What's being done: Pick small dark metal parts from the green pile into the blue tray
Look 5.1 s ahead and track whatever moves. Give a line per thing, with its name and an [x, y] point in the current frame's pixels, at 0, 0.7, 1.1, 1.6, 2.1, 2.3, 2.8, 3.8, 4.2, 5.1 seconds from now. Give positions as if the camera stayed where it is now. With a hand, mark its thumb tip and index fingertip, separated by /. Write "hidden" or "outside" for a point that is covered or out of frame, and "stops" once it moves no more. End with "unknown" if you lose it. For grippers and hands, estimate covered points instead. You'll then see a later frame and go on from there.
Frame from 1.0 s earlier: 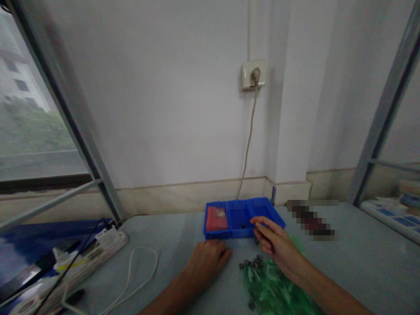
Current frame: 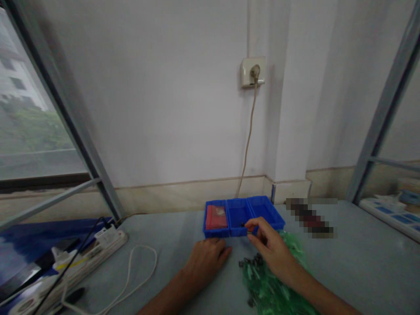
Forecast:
small dark metal part: [247, 229] [255, 222] [253, 223] [250, 227] [253, 223] [255, 223] [255, 221] [251, 224] [254, 224] [251, 227]
right hand: [250, 233]/[247, 228] [255, 220]/[251, 223] [252, 224]/[252, 222] [250, 229]/[248, 225] [254, 223]/[250, 223] [255, 221]/[252, 223] [256, 220]/[253, 220] [253, 225]/[250, 225] [255, 221]/[251, 224] [249, 230]/[250, 223]

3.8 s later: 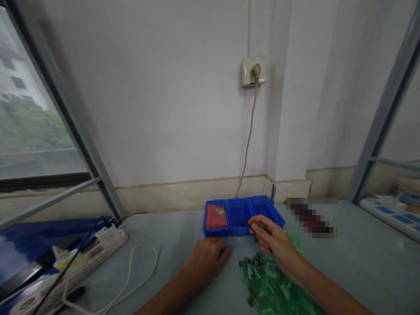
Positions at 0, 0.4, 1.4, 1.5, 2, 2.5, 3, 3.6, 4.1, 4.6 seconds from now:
small dark metal part: [251, 224] [254, 223] [251, 226] [251, 224] [253, 222] [249, 230] [251, 227] [253, 225] [248, 233] [241, 246]
left hand: [229, 248]/[223, 253] [229, 248]/[224, 254] [229, 248]/[224, 254] [229, 248]/[224, 254] [229, 248]/[224, 254] [229, 249]/[224, 254] [229, 249]/[224, 254] [231, 254]/[227, 253] [228, 257]/[232, 255] [228, 253]/[232, 249]
right hand: [253, 225]/[250, 225] [255, 221]/[251, 224] [249, 230]/[250, 222] [251, 227]/[250, 222] [256, 221]/[250, 221] [249, 233]/[247, 230] [254, 223]/[250, 225] [256, 228]/[251, 223] [250, 234]/[246, 234] [241, 254]/[241, 260]

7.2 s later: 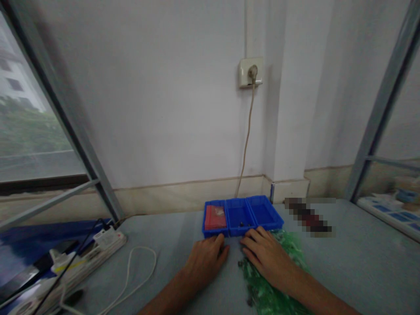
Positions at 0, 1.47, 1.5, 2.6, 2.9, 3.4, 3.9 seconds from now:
right hand: [245, 249]/[240, 246] [247, 229]/[254, 244] [247, 228]/[254, 244] [253, 223]/[249, 224] [248, 230]/[248, 223] [251, 224]/[248, 224] [254, 221]/[249, 223]

